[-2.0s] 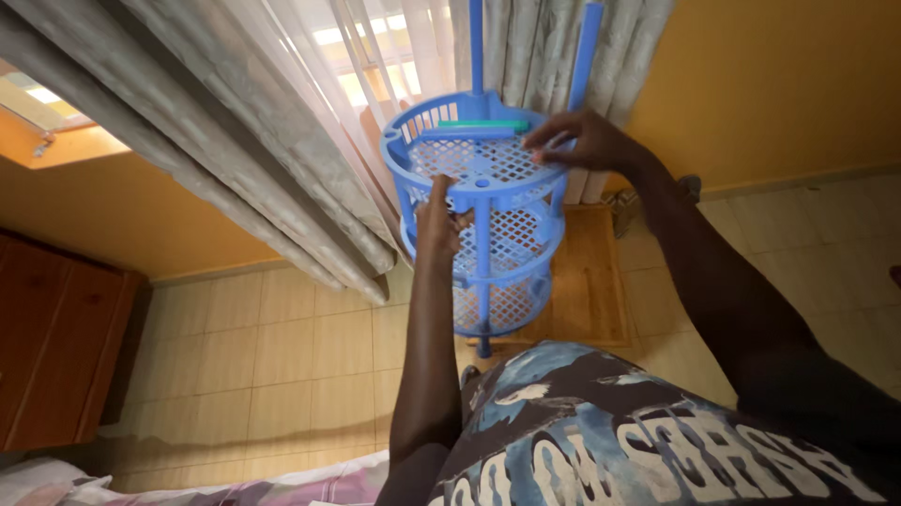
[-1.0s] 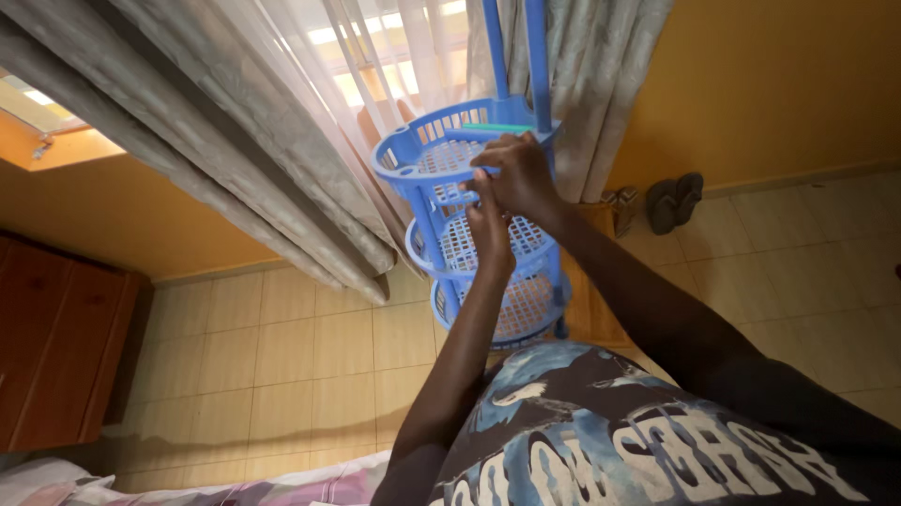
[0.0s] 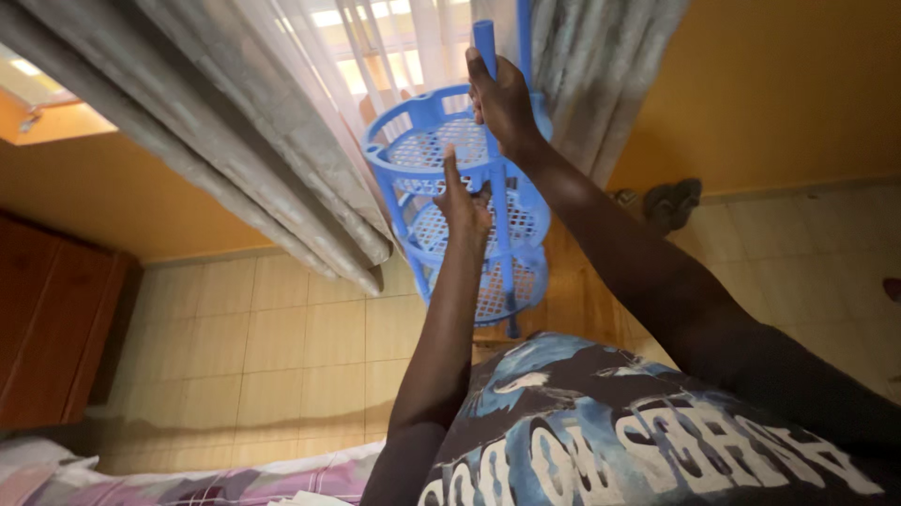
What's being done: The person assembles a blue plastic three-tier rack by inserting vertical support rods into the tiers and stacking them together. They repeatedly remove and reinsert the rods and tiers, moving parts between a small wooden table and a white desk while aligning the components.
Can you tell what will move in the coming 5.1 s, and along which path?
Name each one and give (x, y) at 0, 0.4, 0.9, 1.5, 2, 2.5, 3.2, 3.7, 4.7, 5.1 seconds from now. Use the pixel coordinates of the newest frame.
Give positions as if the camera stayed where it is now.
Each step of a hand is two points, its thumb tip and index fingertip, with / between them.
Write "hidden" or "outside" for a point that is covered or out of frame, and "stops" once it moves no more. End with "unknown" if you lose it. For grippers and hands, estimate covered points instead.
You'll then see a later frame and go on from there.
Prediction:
blue plastic tiered rack: (476, 239) (487, 230) (487, 230) (494, 237) (499, 243) (482, 242) (463, 244) (471, 252) (498, 249) (483, 244)
round blue basket tier: (448, 141) (456, 136) (451, 134) (461, 136) (471, 136) (460, 144) (450, 130) (462, 146) (494, 148) (478, 126)
blue plastic rod: (490, 82) (499, 86) (488, 83) (482, 71) (492, 71) (477, 102) (472, 123) stops
blue plastic rod: (524, 39) (524, 39) (524, 39) (524, 39) (524, 39) (524, 39) (587, 38) (607, 74) (564, 127) (557, 84)
left hand: (451, 152)/(454, 156) (461, 162)/(467, 165) (447, 158)/(457, 169) (449, 150)/(458, 154) (453, 150)/(466, 153) (437, 158)/(448, 160) (383, 143)/(413, 144) (378, 128)/(411, 141) (466, 169)/(482, 172) (455, 157)/(470, 162)
right hand: (468, 49)/(474, 80) (486, 49)/(491, 97) (464, 75)/(486, 112) (461, 60)/(473, 100) (514, 26)/(498, 96) (472, 103)/(470, 99) (553, 65)/(552, 59) (549, 35)/(557, 79) (498, 57)/(510, 94) (490, 20)/(507, 65)

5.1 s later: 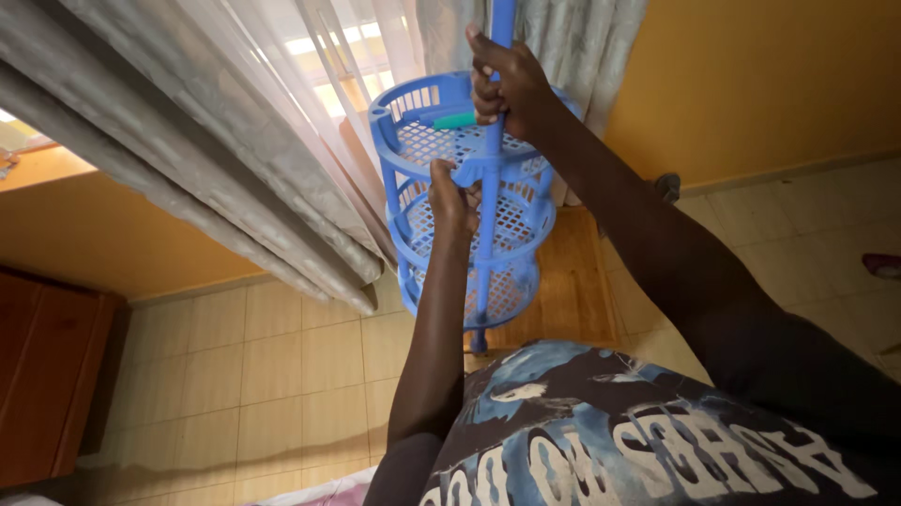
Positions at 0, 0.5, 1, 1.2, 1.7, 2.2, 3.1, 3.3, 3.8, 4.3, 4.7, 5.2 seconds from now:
blue plastic tiered rack: (476, 246) (486, 238) (477, 249) (472, 250) (482, 250) (488, 244) (462, 232) (473, 222) (488, 243) (496, 240) stops
round blue basket tier: (467, 131) (460, 129) (451, 142) (447, 143) (460, 142) (466, 133) (451, 123) (461, 122) (473, 162) (488, 158) stops
green plastic rod: (456, 121) (456, 121) (456, 121) (456, 121) (456, 121) (456, 121) (456, 121) (456, 121) (456, 121) (456, 121) (463, 77) (760, 71)
blue plastic rod: (498, 70) (472, 67) (462, 73) (470, 65) (472, 69) (474, 65) (480, 118) (481, 113) (484, 160) (485, 161) (497, 139) (807, 177)
left hand: (446, 161)/(461, 166) (438, 164)/(451, 161) (431, 162)/(442, 168) (432, 160)/(441, 160) (441, 166)/(452, 166) (442, 165)/(451, 167) (423, 175)/(433, 171) (443, 178)/(451, 182) (480, 235)/(485, 228) (457, 193)/(451, 210) (492, 151)/(498, 159) (718, 135)/(726, 149)
right hand: (473, 27)/(492, 70) (449, 44)/(454, 77) (456, 38)/(452, 80) (463, 23)/(456, 73) (479, 16)/(465, 71) (490, 16)/(468, 89) (504, 85)/(502, 73) (509, 98)/(508, 91) (499, 177)/(483, 150) (496, 174)/(496, 162) (499, 161)/(505, 157) (828, 179)/(788, 173)

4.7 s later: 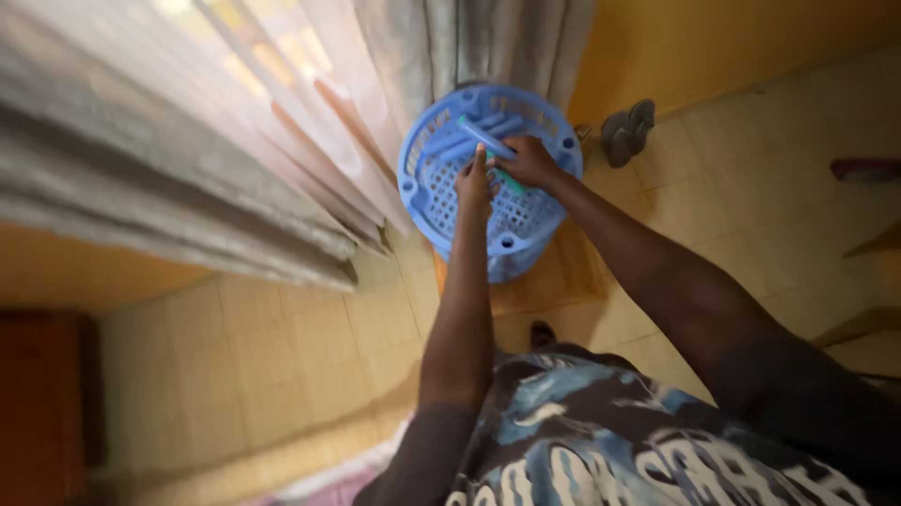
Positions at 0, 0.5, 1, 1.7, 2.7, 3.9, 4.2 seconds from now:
green plastic rod: (507, 177) (875, 131) outside outside stops
blue plastic rod: (462, 132) (462, 132) (462, 132) (462, 132) (462, 132) outside outside
blue plastic rod: (487, 138) (896, 186) outside outside stops
blue plastic rod: (465, 146) (465, 146) (465, 146) (465, 146) (465, 146) outside outside
left hand: (480, 149)/(487, 155) (776, 137)/(780, 151) outside outside (475, 207)/(474, 209) (857, 222)/(855, 234) outside
right hand: (490, 162)/(496, 155) outside/(853, 178) outside outside (499, 193)/(498, 178) outside/(899, 221) outside

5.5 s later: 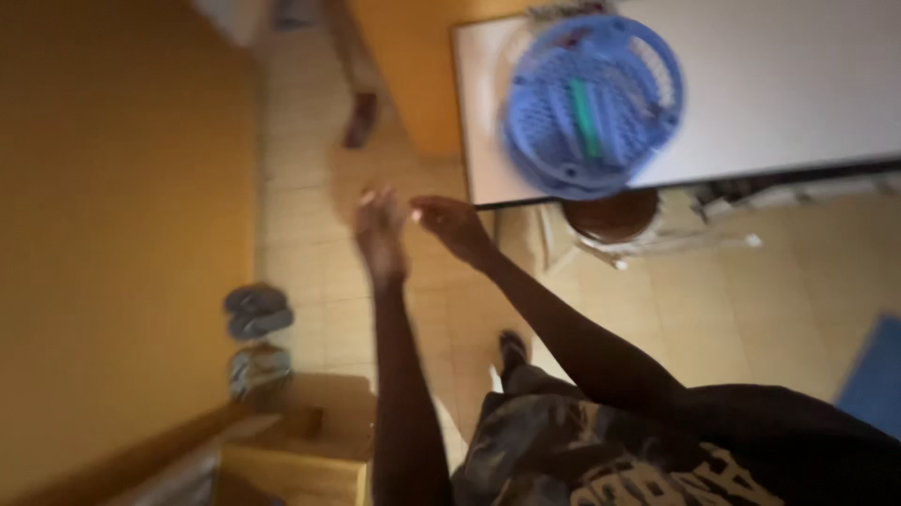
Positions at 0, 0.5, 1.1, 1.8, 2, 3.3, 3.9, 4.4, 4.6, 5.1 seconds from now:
left hand: (375, 205)/(371, 188) outside outside outside outside outside outside outside outside outside
right hand: (419, 217)/(414, 204) (219, 482)/(223, 486) outside outside outside outside outside outside outside outside

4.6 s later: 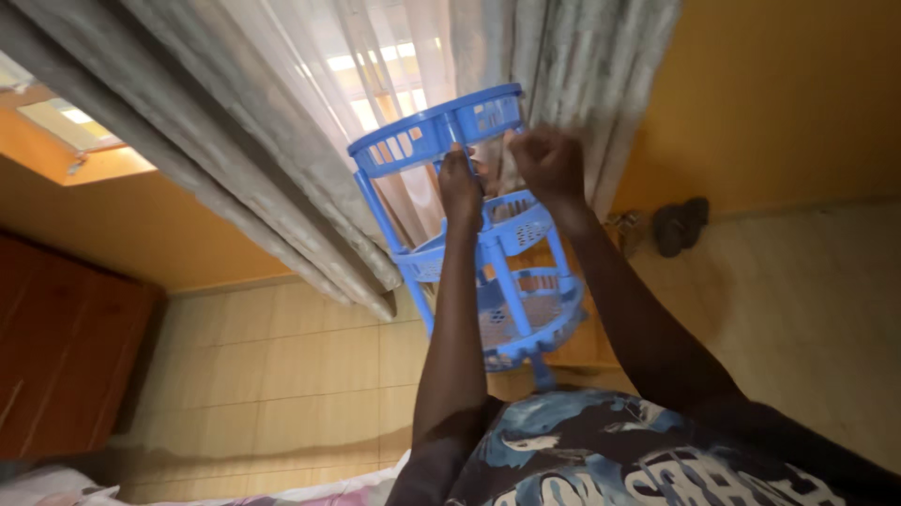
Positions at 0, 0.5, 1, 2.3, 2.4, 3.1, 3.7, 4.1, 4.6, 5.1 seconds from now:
blue plastic tiered rack: (493, 264) (515, 273) (519, 270) (510, 246) (505, 249) (509, 256) (511, 267) (503, 276) stops
round blue basket tier: (439, 129) (483, 125) (500, 114) (479, 92) (477, 88) (478, 98) (497, 107) (492, 120) (491, 123) (510, 101)
left hand: (456, 146)/(476, 154) (488, 138)/(508, 147) (504, 141)/(522, 154) (429, 168)/(427, 168) (468, 143)/(485, 141) (474, 121)/(498, 132) (492, 122)/(515, 134) (498, 128)/(516, 139) (500, 132)/(519, 150) (511, 149)/(529, 162)
right hand: (514, 139)/(521, 149) (485, 106)/(492, 103) (501, 81)/(510, 81) (499, 122)/(495, 141) (492, 122)/(478, 135) (534, 91)/(556, 104) (495, 83)/(506, 82) (499, 94)/(511, 93) (490, 104)/(511, 105) (521, 57)/(540, 68)

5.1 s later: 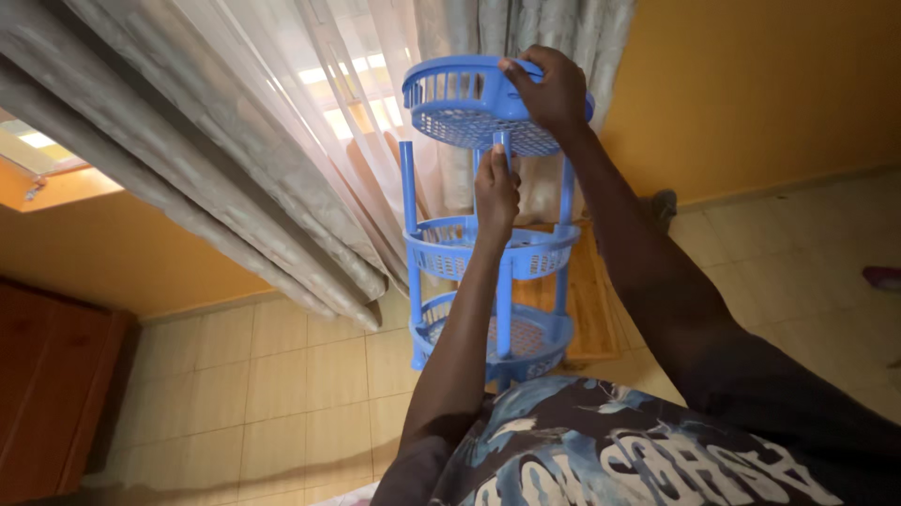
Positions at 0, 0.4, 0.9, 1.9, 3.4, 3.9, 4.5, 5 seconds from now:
blue plastic tiered rack: (493, 274) (502, 263) (484, 232) (495, 259) (498, 252) (502, 238) (501, 237) (469, 198)
round blue basket tier: (493, 105) (493, 109) (482, 76) (454, 104) (487, 34) (552, 34) (720, 37) outside
left hand: (496, 149)/(514, 162) (482, 135)/(505, 140) (434, 112)/(464, 120) (489, 123)/(504, 130) (503, 158)/(516, 174) (532, 205)/(523, 207) (543, 258)/(531, 253) (695, 181)/(712, 179)
right hand: (501, 64)/(519, 74) (493, 100)/(516, 76) (584, 122)/(558, 143) (504, 158)/(497, 151) (527, 61)/(570, 17) (681, 39)/(670, 34) (813, 106)/(812, 95) (786, 203)/(826, 220)

